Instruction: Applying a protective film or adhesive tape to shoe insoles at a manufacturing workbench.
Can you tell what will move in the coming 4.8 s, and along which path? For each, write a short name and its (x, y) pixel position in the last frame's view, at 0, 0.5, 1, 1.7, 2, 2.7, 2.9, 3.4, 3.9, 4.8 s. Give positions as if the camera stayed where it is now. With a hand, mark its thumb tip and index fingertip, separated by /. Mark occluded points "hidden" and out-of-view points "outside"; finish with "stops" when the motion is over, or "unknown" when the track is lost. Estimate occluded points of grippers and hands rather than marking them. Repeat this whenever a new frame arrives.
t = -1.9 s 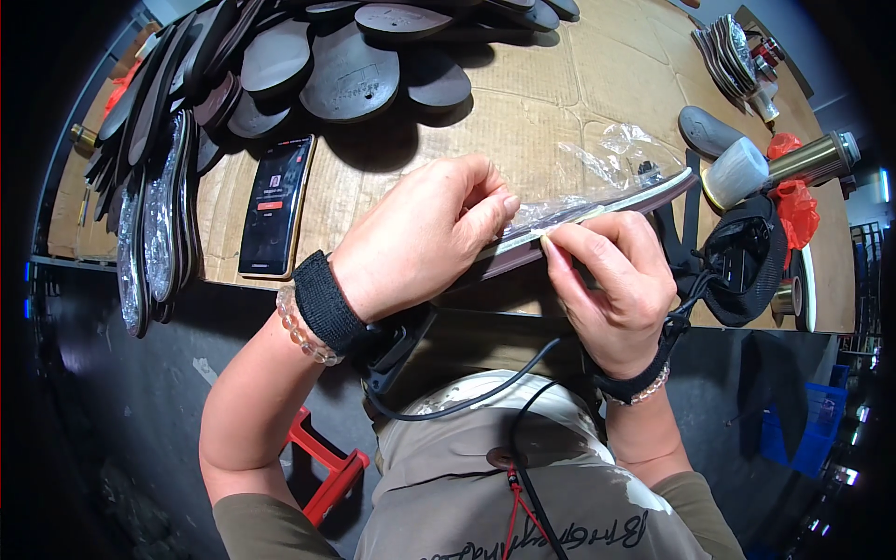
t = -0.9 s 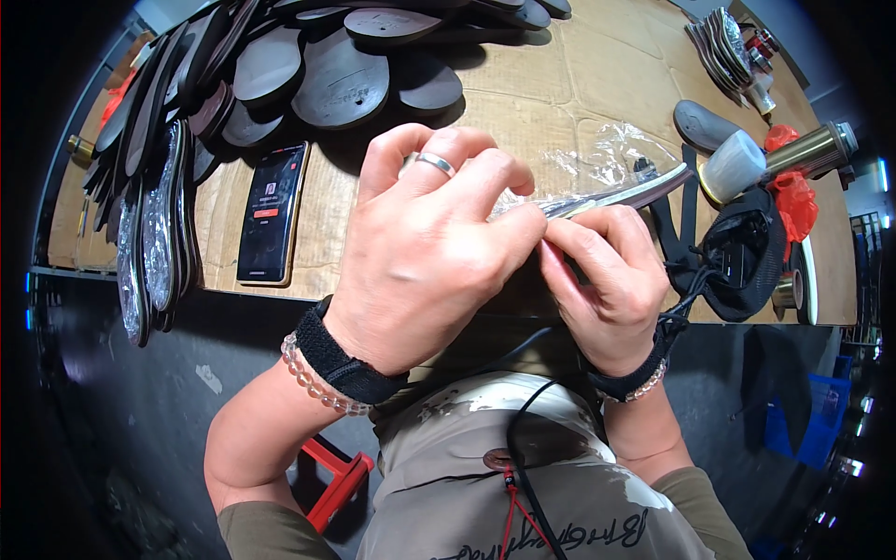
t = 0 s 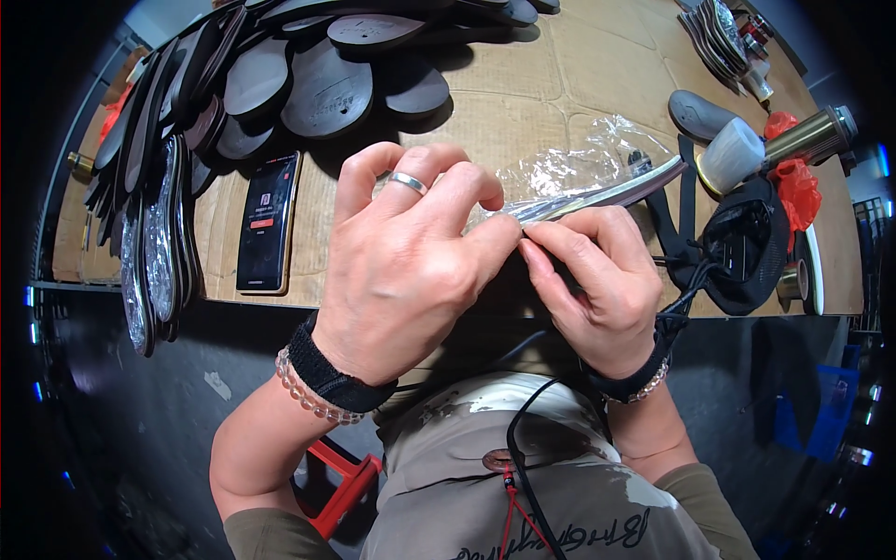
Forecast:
dark purple shoe sole: (557, 210) (556, 210) (548, 227) (554, 216) (555, 218) (555, 222) (552, 225) (549, 230) (562, 227) (547, 238)
clear plastic film: (568, 171) (567, 168) (571, 176) (568, 176) (572, 176) (568, 177) (560, 180) (543, 194) (557, 188) (545, 188)
left hand: (477, 244)/(493, 230) (485, 239)/(498, 228) (483, 252)/(497, 237) (481, 253)/(498, 234) (484, 254)/(497, 235) (480, 256)/(495, 239) (462, 263)/(479, 240) (438, 306)/(412, 272) (433, 305)/(416, 281) (431, 307)/(410, 284)
right hand: (533, 250)/(536, 229) (546, 242)/(551, 223) (564, 252)/(564, 223) unknown

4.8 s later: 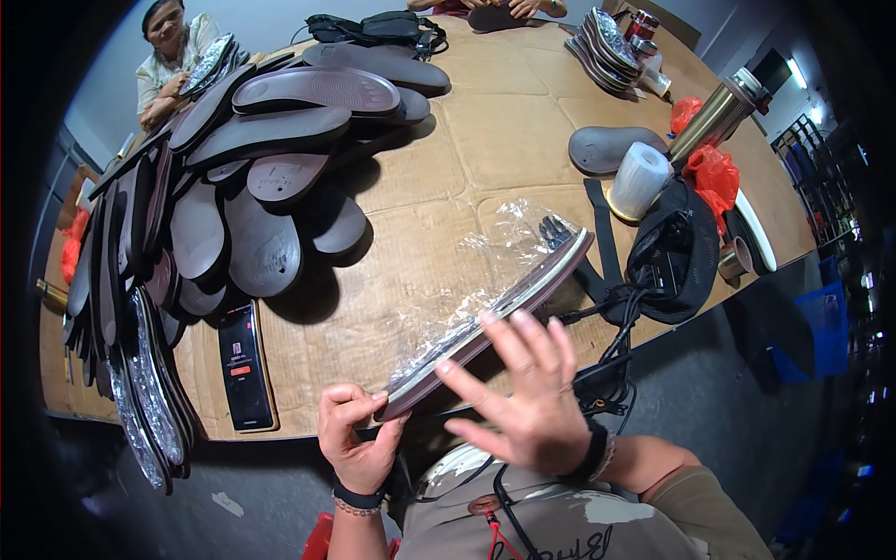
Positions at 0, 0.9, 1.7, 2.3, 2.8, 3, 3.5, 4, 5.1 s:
dark purple shoe sole: (484, 328) (460, 332) (462, 331) (474, 314) (463, 313) (470, 320) (462, 310) (465, 325) (477, 308)
clear plastic film: (469, 291) (452, 329) (448, 339) (469, 313) (452, 312) (458, 321) (449, 311) (455, 331) (475, 307)
left hand: (404, 412)/(380, 400) (406, 421)/(346, 359) (416, 404)/(359, 337) (410, 404)/(355, 337) (416, 399)/(361, 334) (419, 399)/(361, 333) (416, 397)/(360, 331) (416, 398)/(358, 331) (418, 358)/(382, 275)
right hand: (461, 420)/(451, 362) (483, 376)/(471, 343) (468, 395)/(478, 380) (401, 431)/(381, 322) (410, 402)/(412, 330) (409, 411)/(395, 311) (442, 362)/(405, 320) (467, 379)/(444, 365) (437, 433)/(428, 361)

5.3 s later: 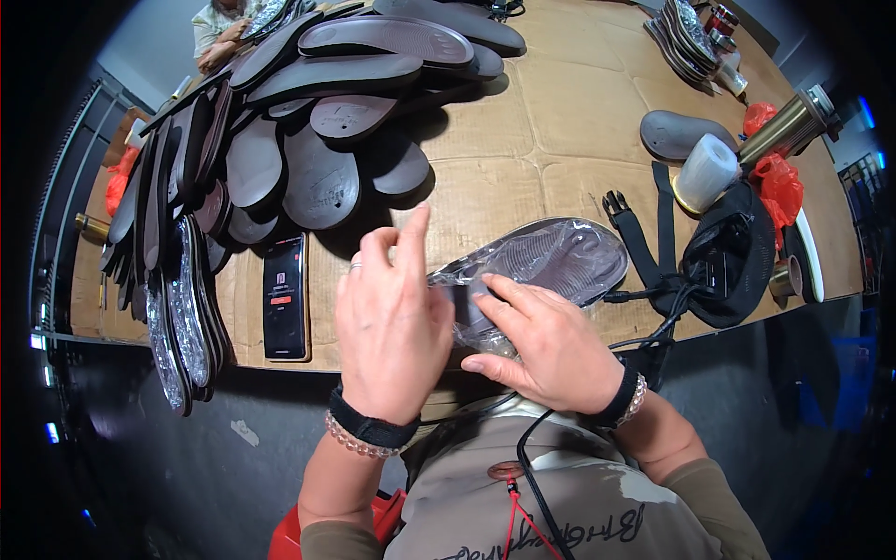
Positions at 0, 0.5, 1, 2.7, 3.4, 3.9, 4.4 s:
dark purple shoe sole: (521, 269) (502, 276) stops
clear plastic film: (515, 266) (482, 264) (494, 275) (517, 253) (464, 265) (469, 272) (493, 281)
left hand: (421, 292)/(418, 207) (377, 291)/(372, 212) (385, 285)/(383, 216) (329, 543)/(317, 470) outside outside (456, 334)/(470, 280)
right hand: (464, 372)/(487, 296) (473, 325)/(507, 215) (534, 367)/(519, 237) (488, 324)/(497, 298) (464, 282)/(481, 274) (486, 283)/(493, 276) (502, 311)/(501, 291)

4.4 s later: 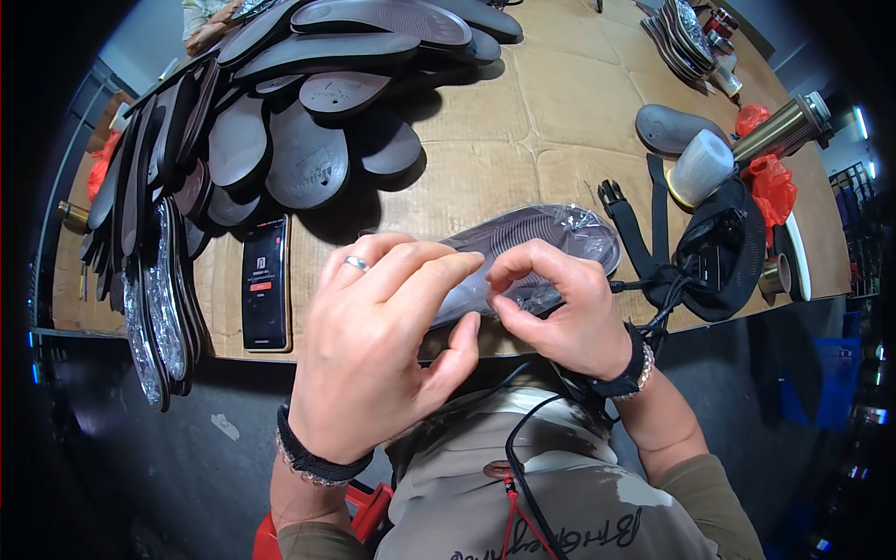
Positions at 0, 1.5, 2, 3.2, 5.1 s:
clear plastic film: (487, 266) (504, 284) (506, 282) (509, 286) (478, 270)
left hand: (450, 320)/(468, 262) (479, 288)/(465, 285) (483, 285)/(470, 283) (481, 282)/(470, 278) (459, 328)/(469, 308)
right hand: (496, 297)/(496, 276) (518, 336)/(521, 307) (524, 346)/(529, 335) (550, 326)/(543, 308) (515, 320)/(506, 311)

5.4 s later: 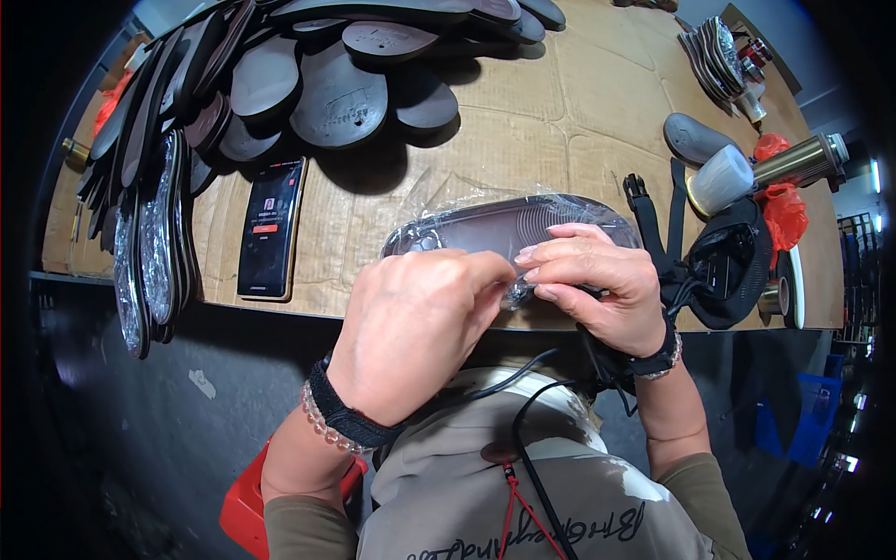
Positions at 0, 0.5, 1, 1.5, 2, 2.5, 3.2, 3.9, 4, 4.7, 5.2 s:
clear plastic film: (510, 235) (511, 236) (507, 243) (508, 242) (505, 241) (506, 245) (504, 245) (506, 241) (507, 240) (526, 227) (542, 228)
left hand: (489, 293)/(498, 278) (484, 288)/(491, 274) (482, 302)/(490, 285) (490, 302)/(495, 291) (488, 303)/(487, 291) (488, 300)/(487, 293) (485, 305)/(485, 300) (505, 303)/(504, 297) (506, 303)/(503, 299) (497, 291)/(504, 257) (517, 263)/(499, 257)
right hand: (537, 292)/(529, 281) (535, 288)/(529, 277) (536, 309)/(531, 298) (539, 309)/(532, 297) (545, 288)/(543, 280) (552, 313)/(548, 300) (543, 319)/(543, 303) (537, 313)/(545, 288) (534, 312)/(545, 286) (541, 296)/(551, 290) (532, 291)/(541, 279)

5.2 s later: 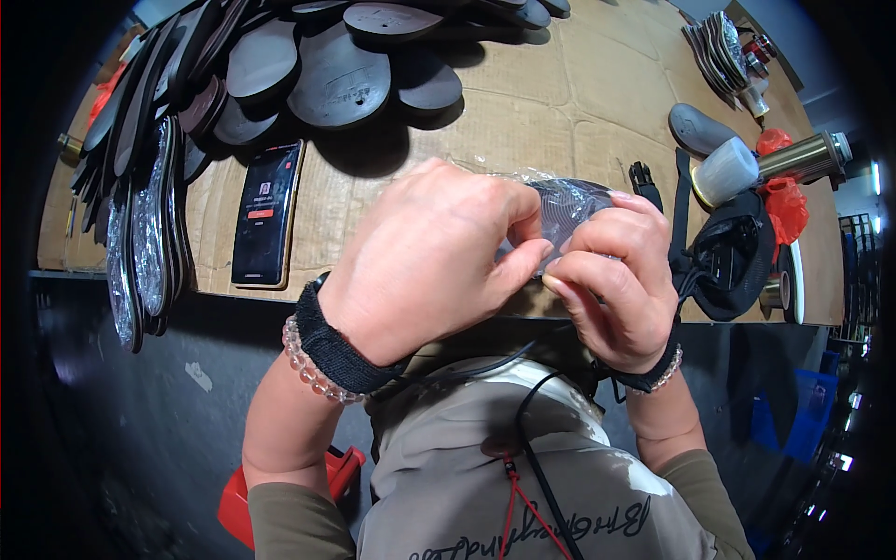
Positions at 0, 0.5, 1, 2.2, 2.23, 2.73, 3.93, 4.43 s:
clear plastic film: (553, 213) (542, 205) (545, 215) (557, 224) (557, 223) (539, 226) (550, 211) (547, 214)
left hand: (526, 248)/(508, 242) (532, 265)/(516, 256) (519, 265)/(507, 251) (516, 273)/(510, 259) (515, 273)/(509, 257) (474, 267)/(470, 214) (466, 215)/(442, 140) (484, 217)/(445, 144)
right hand: (541, 278)/(553, 266) (541, 252)/(550, 235) (550, 277)/(561, 262) (652, 242)/(671, 239) (656, 241)/(675, 236) (635, 257)/(669, 219) (654, 243)/(689, 252) (648, 251)/(684, 249)

